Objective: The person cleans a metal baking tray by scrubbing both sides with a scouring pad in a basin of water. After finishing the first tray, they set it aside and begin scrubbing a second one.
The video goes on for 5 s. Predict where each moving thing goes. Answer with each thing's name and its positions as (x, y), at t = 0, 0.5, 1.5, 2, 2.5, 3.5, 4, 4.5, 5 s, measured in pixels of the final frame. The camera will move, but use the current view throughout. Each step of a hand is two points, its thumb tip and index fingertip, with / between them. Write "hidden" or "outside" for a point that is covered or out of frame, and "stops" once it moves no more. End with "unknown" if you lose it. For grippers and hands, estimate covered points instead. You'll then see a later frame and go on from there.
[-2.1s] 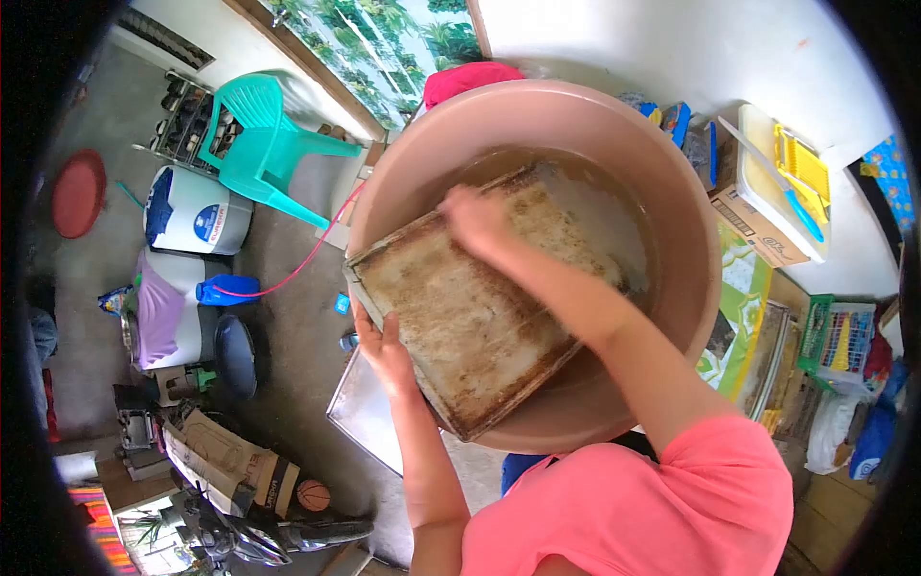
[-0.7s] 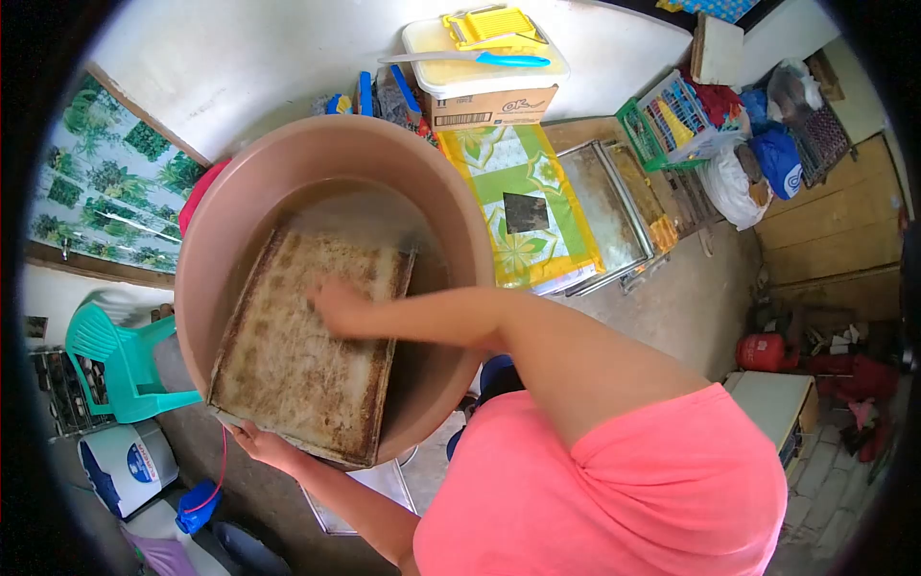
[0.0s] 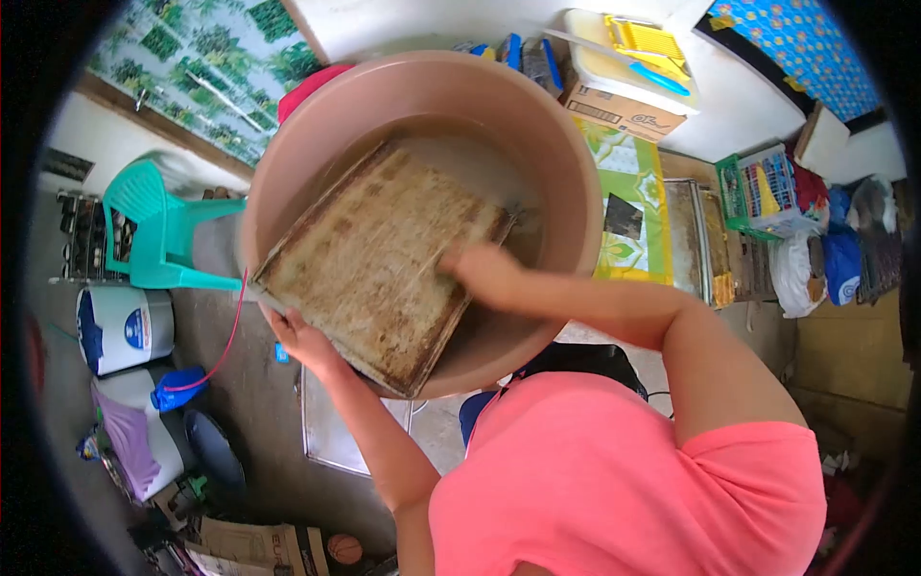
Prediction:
dark steel wool scouring pad: (448, 268) (481, 217) (343, 325) (386, 353) (368, 351) (457, 183) (324, 238) (295, 264) (307, 238)
left hand: (286, 308)/(267, 301) (289, 310)/(263, 298) (293, 312)/(260, 295) (285, 313)/(264, 302) (290, 316)/(263, 301) (300, 307)/(262, 291) stops
right hand: (468, 277)/(447, 271) (494, 226)/(487, 221) (363, 323)/(349, 325) (408, 348)/(386, 356) (384, 352)/(366, 353) (463, 183)/(449, 175) (342, 230)/(320, 230) (307, 252)/(291, 254) (319, 233)/(304, 232)

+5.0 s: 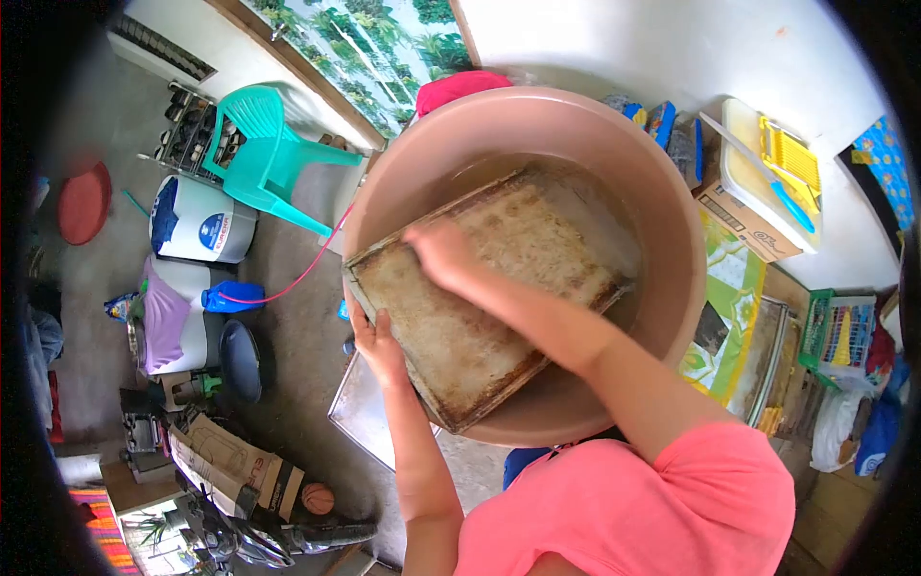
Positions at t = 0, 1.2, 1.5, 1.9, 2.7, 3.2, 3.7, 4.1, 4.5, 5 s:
stained metal baking tray: (482, 292) (475, 298) (469, 306) (475, 309) (458, 313) (461, 313) (464, 306) (462, 310) (452, 317) (447, 317)
dark steel wool scouring pad: (413, 245) (576, 208) (600, 271) (483, 390) (609, 268) (444, 408) (599, 282) (569, 305) (444, 400) (537, 208)
right hand: (426, 244)/(412, 238) (579, 220)/(568, 205) (606, 283)/(605, 275) (504, 406)/(495, 393) (614, 281)/(612, 278) (463, 427)/(453, 416) (609, 286)/(600, 282) (582, 319)/(566, 310) (467, 407)/(443, 402) (548, 210)/(530, 193)

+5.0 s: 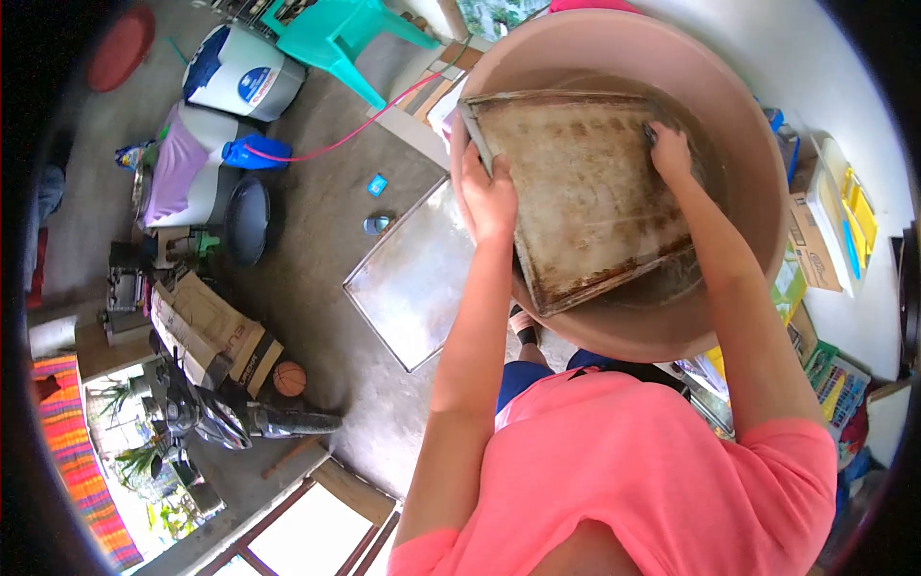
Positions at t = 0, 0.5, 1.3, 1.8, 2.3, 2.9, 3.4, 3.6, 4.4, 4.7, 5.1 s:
stained metal baking tray: (576, 189) (587, 186) (595, 183) (596, 186) (612, 192) (633, 208) (597, 184) (588, 178) (578, 160) (598, 153) (588, 145)
dark steel wool scouring pad: (652, 135) (579, 198) (631, 100) (693, 206) (583, 254) (655, 255) (614, 285) (610, 288) (582, 250) (594, 227) (520, 170)
left hand: (504, 163)/(482, 129) (504, 161)/(484, 121) (509, 161)/(482, 115) (506, 162)/(476, 117) (509, 163)/(477, 124) (645, 282)/(659, 238) (602, 288)/(626, 263) (593, 301)/(613, 283) (567, 258)/(578, 251) (579, 240)/(595, 229) (519, 183)/(518, 165)
right hand: (662, 142)/(650, 120) (603, 221)/(583, 193) (638, 108)/(627, 95) (695, 214)/(694, 213) (600, 272)/(599, 241) (663, 261)/(662, 237) (685, 238)/(697, 210) (677, 232)/(695, 202) (665, 233)/(674, 216) (659, 222)/(674, 194) (650, 215)/(674, 181)

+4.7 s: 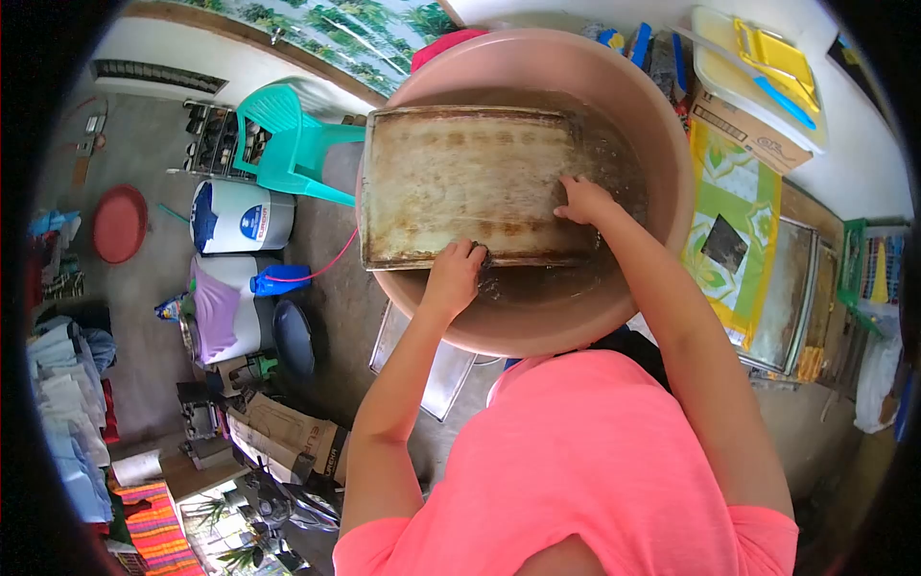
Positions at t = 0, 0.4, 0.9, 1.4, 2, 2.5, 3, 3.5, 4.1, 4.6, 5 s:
stained metal baking tray: (475, 187) (470, 184) (457, 177) (455, 177) (449, 176) (448, 173) (447, 166) stops
dark steel wool scouring pad: (479, 253) (401, 242) (391, 254) (391, 239) (452, 241) (460, 243) (377, 225) (448, 230) (346, 219) (501, 242) (506, 228)
left hand: (471, 270)/(480, 255) (405, 252)/(397, 240) (397, 262)/(389, 257) (402, 241)/(395, 236) (449, 246)/(446, 245) (461, 246)/(457, 244) (379, 232)/(365, 225) (453, 246)/(445, 225) (351, 229)/(346, 223) (505, 253)/(502, 249) (510, 235)/(505, 222)
right hand: (559, 213)/(567, 178) (552, 210)/(565, 165) (519, 226)/(544, 170) (517, 225)/(544, 171) (521, 226)/(541, 169) (523, 227)/(538, 170) stops

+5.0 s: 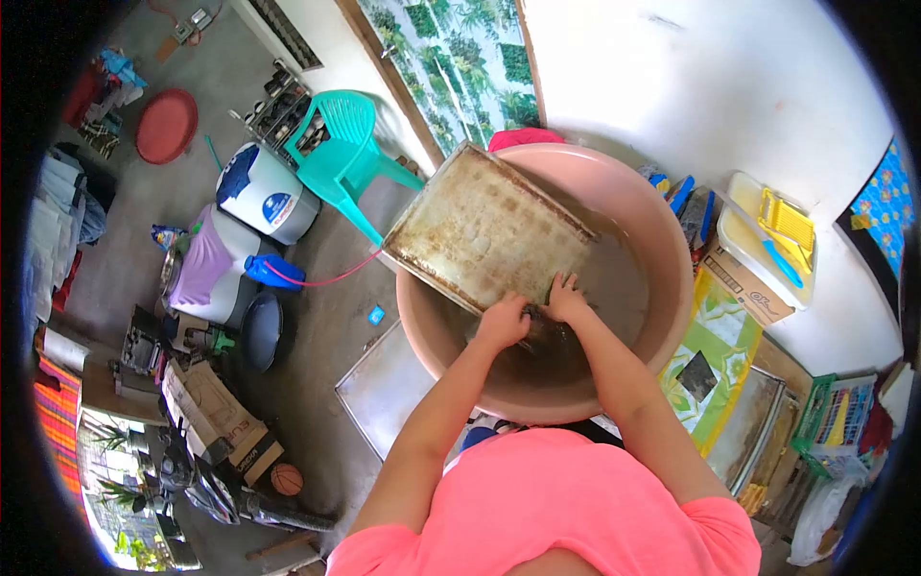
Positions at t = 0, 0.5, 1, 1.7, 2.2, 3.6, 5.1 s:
dark steel wool scouring pad: (525, 310) (515, 296) (512, 294) (513, 295) (515, 294) (503, 284) (508, 287)
left hand: (527, 316)/(525, 305) (516, 301)/(509, 286) (513, 299)/(506, 285) (515, 299)/(508, 284) (516, 299)/(509, 285) (498, 289)/(495, 279) (504, 295)/(501, 279)

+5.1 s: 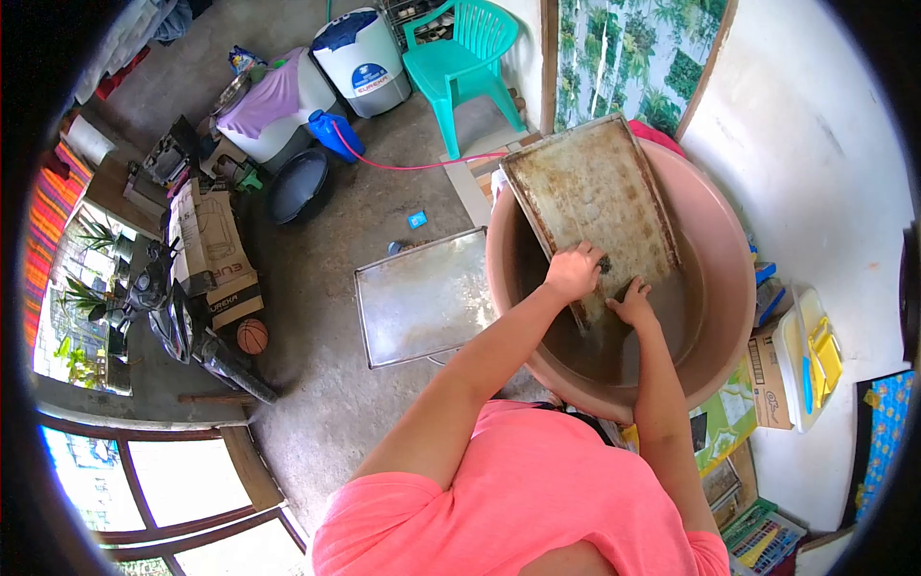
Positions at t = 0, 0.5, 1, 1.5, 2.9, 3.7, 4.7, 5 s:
stained metal baking tray: (597, 219) (594, 219) (593, 229) (600, 229) (586, 237) (582, 245) (576, 239) (578, 238)
dark steel wool scouring pad: (603, 264) (601, 240) (615, 267) (597, 300) (503, 235) (499, 257) (516, 231) (511, 250)
left hand: (596, 269)/(600, 253) (595, 248)/(590, 227) (586, 229)/(581, 205) (550, 180)/(545, 154) (517, 208)/(520, 202) (516, 215)/(521, 209) stops
right hand: (607, 302)/(643, 275) (592, 283)/(618, 247) (610, 279)/(617, 260) (592, 314)/(603, 294) (505, 242)/(505, 235) (506, 268)/(500, 260) (515, 231)/(516, 226) (513, 246)/(515, 238)

